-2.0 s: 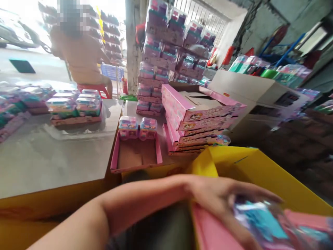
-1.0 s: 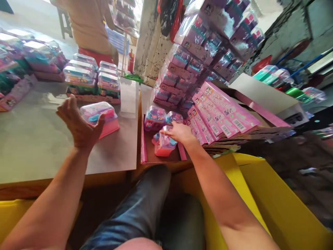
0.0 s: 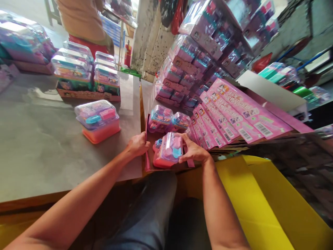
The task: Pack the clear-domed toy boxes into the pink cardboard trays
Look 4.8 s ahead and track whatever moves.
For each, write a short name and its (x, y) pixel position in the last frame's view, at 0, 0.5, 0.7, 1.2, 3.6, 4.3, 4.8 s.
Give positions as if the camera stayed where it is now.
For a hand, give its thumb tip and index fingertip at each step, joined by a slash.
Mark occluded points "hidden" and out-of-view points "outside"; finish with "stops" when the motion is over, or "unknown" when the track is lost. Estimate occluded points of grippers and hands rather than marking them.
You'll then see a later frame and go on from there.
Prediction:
pink toy box with clear dome: (169, 150) (164, 138) (163, 137) (163, 136) (175, 139) stops
pink toy box with clear dome: (98, 121) (98, 121) (98, 121) (98, 121) (181, 137) (181, 141) (184, 142)
left hand: (147, 142)/(147, 139) (148, 141)/(147, 138) (148, 142)/(147, 139) (147, 142)/(147, 139) (188, 138)/(192, 124) (191, 142)/(195, 131) (189, 133)/(191, 124)
right hand: (177, 163)/(174, 134) (161, 151)/(171, 141) (158, 149)/(169, 138) (160, 149)/(169, 134) (184, 146)/(182, 139) unknown

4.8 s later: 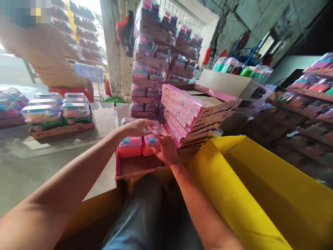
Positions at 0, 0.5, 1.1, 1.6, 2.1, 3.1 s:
left hand: (152, 134)/(155, 126) (141, 131)/(140, 134) (142, 131)/(143, 132) (141, 132)/(142, 128) (142, 132)/(143, 129) (141, 123)/(140, 118)
right hand: (153, 147)/(154, 136) (144, 144)/(142, 139) (149, 126)/(149, 119) (142, 129)/(146, 125) (143, 138)/(146, 129) (147, 119)/(151, 114)

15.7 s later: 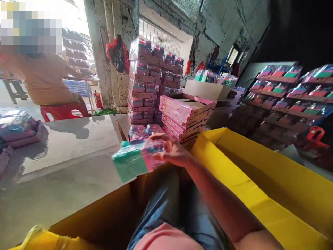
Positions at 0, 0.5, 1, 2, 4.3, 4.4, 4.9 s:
green toy box with clear dome: (138, 158) (172, 169) (176, 176) (157, 151) (145, 151) stops
green toy box with clear dome: hidden hidden (107, 151) (95, 171) (95, 171) (95, 171) (120, 184)
right hand: (152, 160)/(149, 140) (178, 176)/(176, 159) (182, 188)/(176, 167) (160, 161)/(162, 141) (154, 157)/(155, 148) (155, 157)/(156, 149) (165, 160)/(158, 165)

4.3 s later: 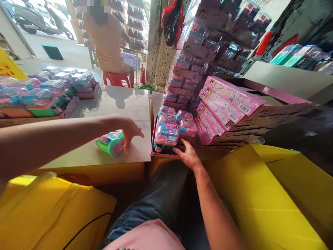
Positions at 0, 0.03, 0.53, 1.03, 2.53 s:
green toy box with clear dome: (111, 143) (111, 143) (129, 164) (196, 173) (192, 142)
left hand: (123, 152)/(143, 142) (117, 153)/(140, 141) (114, 172)/(142, 159) unknown
right hand: (173, 149)/(178, 139) (175, 149)/(179, 140) (185, 161)/(175, 160) (206, 174)/(195, 161) (201, 150)/(209, 139)

